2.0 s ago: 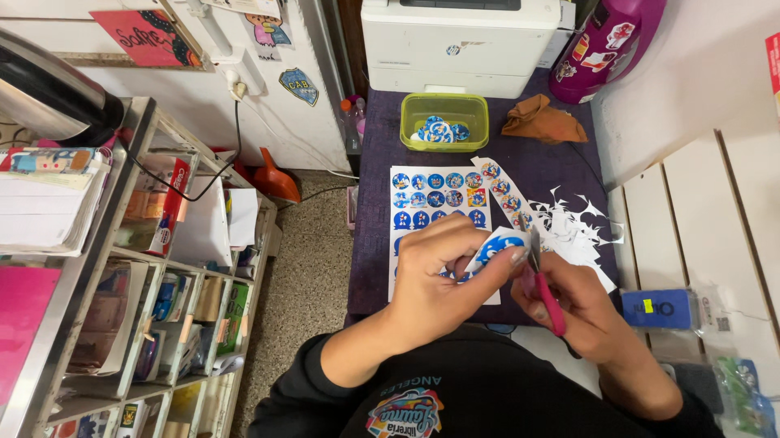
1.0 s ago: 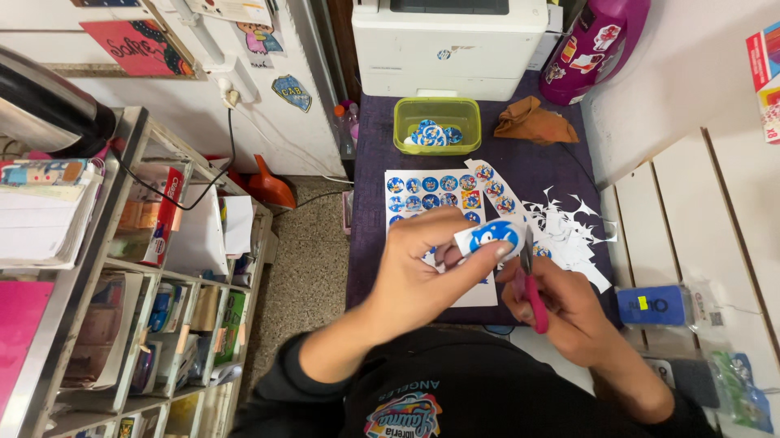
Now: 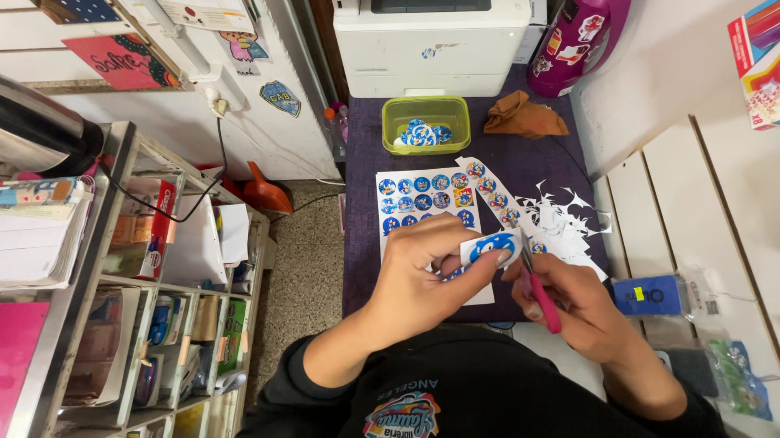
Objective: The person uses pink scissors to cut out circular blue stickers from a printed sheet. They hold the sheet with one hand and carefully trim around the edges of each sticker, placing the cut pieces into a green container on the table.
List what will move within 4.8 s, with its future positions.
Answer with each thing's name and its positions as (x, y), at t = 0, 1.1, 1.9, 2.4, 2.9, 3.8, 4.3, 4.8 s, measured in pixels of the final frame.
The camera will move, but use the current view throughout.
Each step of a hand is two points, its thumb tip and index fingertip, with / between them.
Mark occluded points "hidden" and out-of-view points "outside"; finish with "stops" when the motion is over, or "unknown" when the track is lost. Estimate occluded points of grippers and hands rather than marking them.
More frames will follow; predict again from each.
pink scissors: (534, 277) (537, 281) (539, 278) (563, 267) (552, 237) (538, 297) (538, 305) (545, 311)
round blue sticker: (492, 248) (498, 246) (504, 242) (538, 218) (524, 193) (501, 258) (504, 263) (515, 272)
left hand: (502, 249)/(454, 277) (508, 246)/(453, 274) (510, 245)/(500, 258) (545, 221)/(535, 231) (527, 197)/(525, 197) (508, 253)/(498, 279) (514, 259)/(494, 283) (524, 271)/(514, 289)
right hand: (527, 305)/(512, 284) (532, 307)/(515, 282) (530, 305)/(513, 281) (555, 290)/(543, 272) (543, 243)/(537, 237) (526, 320)/(518, 300) (523, 328)/(509, 308) (532, 336)/(520, 320)

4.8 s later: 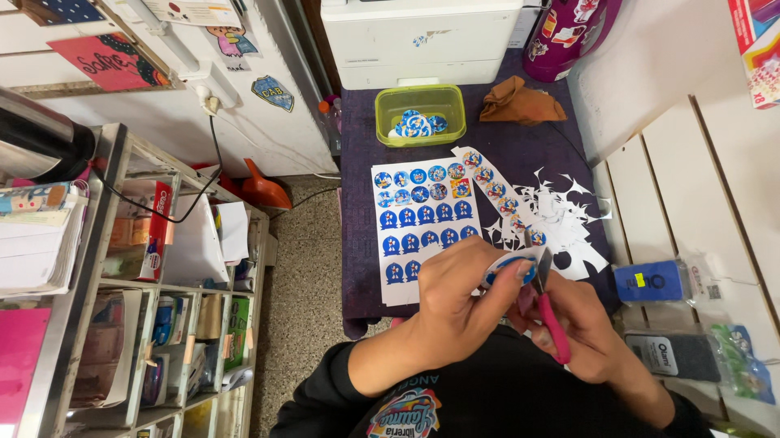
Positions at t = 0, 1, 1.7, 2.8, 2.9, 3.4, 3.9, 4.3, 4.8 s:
pink scissors: (546, 304) (536, 301) (541, 307) (549, 313) (550, 312) (550, 301) (554, 251) (546, 225) (556, 239)
round blue sticker: (513, 268) (501, 273) (496, 282) (504, 288) (504, 286) (508, 269) (528, 209) (476, 144) hidden
left hand: (522, 267)/(512, 284) (512, 269)/(496, 290) (512, 281)/(466, 294) (521, 285)/(511, 293) (521, 283)/(518, 292) (523, 269)/(504, 283) (525, 208)/(528, 215) (473, 144)/(472, 150) (429, 186)/(425, 184)
right hand: (533, 330)/(521, 314) (521, 325)/(522, 320) (531, 327)/(515, 292) (541, 336)/(524, 297) (542, 334)/(523, 299) (543, 321)/(527, 296) (548, 271)/(536, 257) (536, 235)/(533, 226) (540, 251)/(541, 240)

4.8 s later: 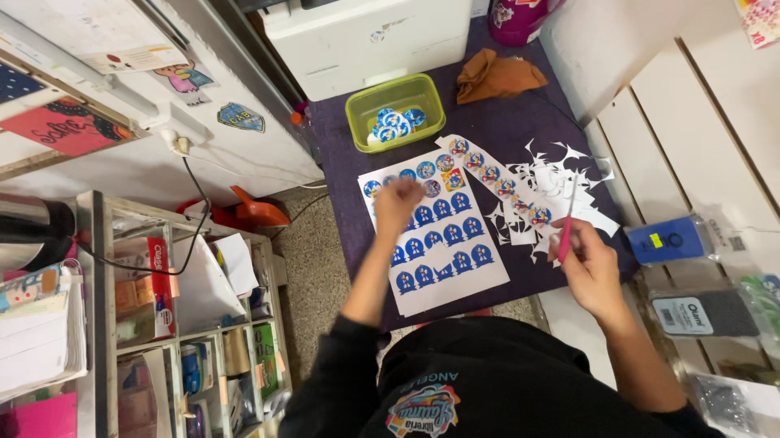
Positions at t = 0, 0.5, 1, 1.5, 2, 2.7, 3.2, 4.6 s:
pink scissors: (568, 221) (538, 232) (502, 255) (497, 254) (546, 224) (562, 231) (561, 240) (570, 281)
round blue sticker: hidden hidden hidden (474, 278) (479, 256) (525, 242) (544, 258) (536, 245)
left hand: (424, 187)/(420, 187) (444, 267)/(431, 253) (458, 279)/(467, 267) (470, 280)/(463, 267) (477, 257)/(472, 254) (535, 253)/(517, 235) (543, 262)/(540, 263) (536, 258)/(524, 268)
right hand: (554, 237)/(552, 225) (530, 234)/(518, 238) (487, 263)/(488, 262) (491, 271)/(490, 253) (537, 242)/(528, 217) (540, 251)/(544, 225) (549, 250)/(551, 225) (565, 305)/(555, 295)

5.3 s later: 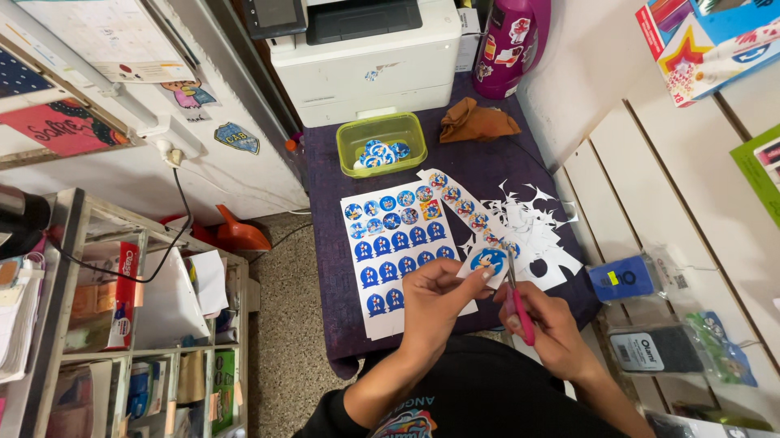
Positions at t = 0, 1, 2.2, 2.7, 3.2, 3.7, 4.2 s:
pink scissors: (517, 298) (522, 302) (511, 296) (530, 246) (522, 294) stops
left hand: (487, 274)/(477, 283) (487, 281)/(474, 286) (475, 279)/(464, 270) (475, 264)/(464, 244) (484, 267)/(476, 243) stops
right hand: (511, 317)/(500, 305) (519, 325)/(499, 309) (508, 321)/(496, 308) (523, 255)/(510, 254) (521, 320)/(511, 314) (526, 325)/(510, 314) (523, 324)/(499, 306)

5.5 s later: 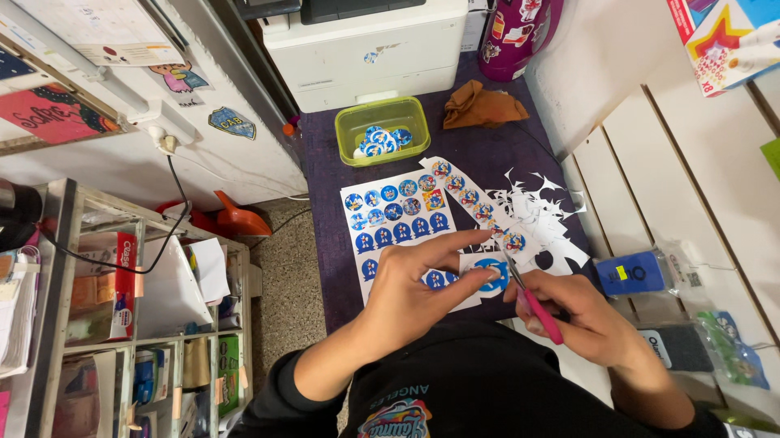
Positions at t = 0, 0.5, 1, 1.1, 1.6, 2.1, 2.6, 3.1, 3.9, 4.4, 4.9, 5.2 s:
round blue sticker: (489, 275) (494, 252) (494, 255) (494, 255) (491, 258) (488, 261) (479, 267) (492, 248) (494, 255) (498, 245) (504, 255) (506, 250)
left hand: (491, 276)/(490, 235) (496, 275)/(489, 221) (500, 259)/(495, 283) (500, 260)/(499, 281) (497, 263)/(463, 290) (496, 266)/(480, 291) (486, 270)/(458, 293) (505, 257)/(503, 268) (506, 263)/(475, 285) (499, 255)/(485, 274) (511, 260)/(478, 287) (518, 254)/(482, 284)
right hand: (526, 319)/(510, 305) (524, 304)/(512, 297) (520, 311)/(511, 302) (520, 310)/(512, 303) (527, 311)/(522, 306) (525, 312)/(531, 312) (522, 313)/(507, 302) (511, 305)/(501, 292) (523, 310)/(520, 307) (526, 305)/(514, 293) (533, 311)/(523, 301) (533, 310)/(521, 299)

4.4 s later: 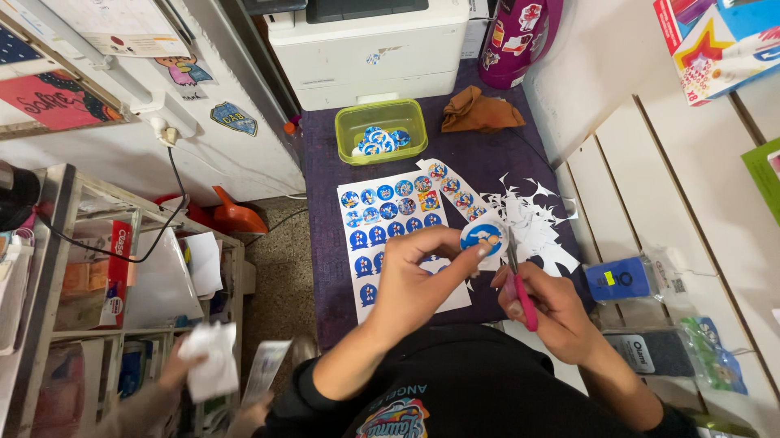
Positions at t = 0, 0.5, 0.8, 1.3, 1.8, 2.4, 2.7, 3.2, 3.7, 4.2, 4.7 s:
left hand: (485, 249)/(470, 267) (496, 255)/(463, 280) (503, 249)/(468, 277) (503, 251)/(462, 278) (497, 250)/(457, 274) (494, 250)/(478, 270) (490, 247)/(467, 271) (487, 244)/(473, 269) (485, 246)/(478, 262) (484, 247)/(470, 262) (486, 234)/(480, 236)
right hand: (511, 303)/(500, 291) (517, 308)/(509, 299) (518, 307)/(506, 297) (516, 305)/(511, 300) (517, 302)/(503, 293) (510, 303)/(494, 289) (509, 300)/(496, 289) (511, 302)/(499, 290) (511, 303)/(503, 294) (510, 300)/(499, 289) (514, 286)/(504, 278)

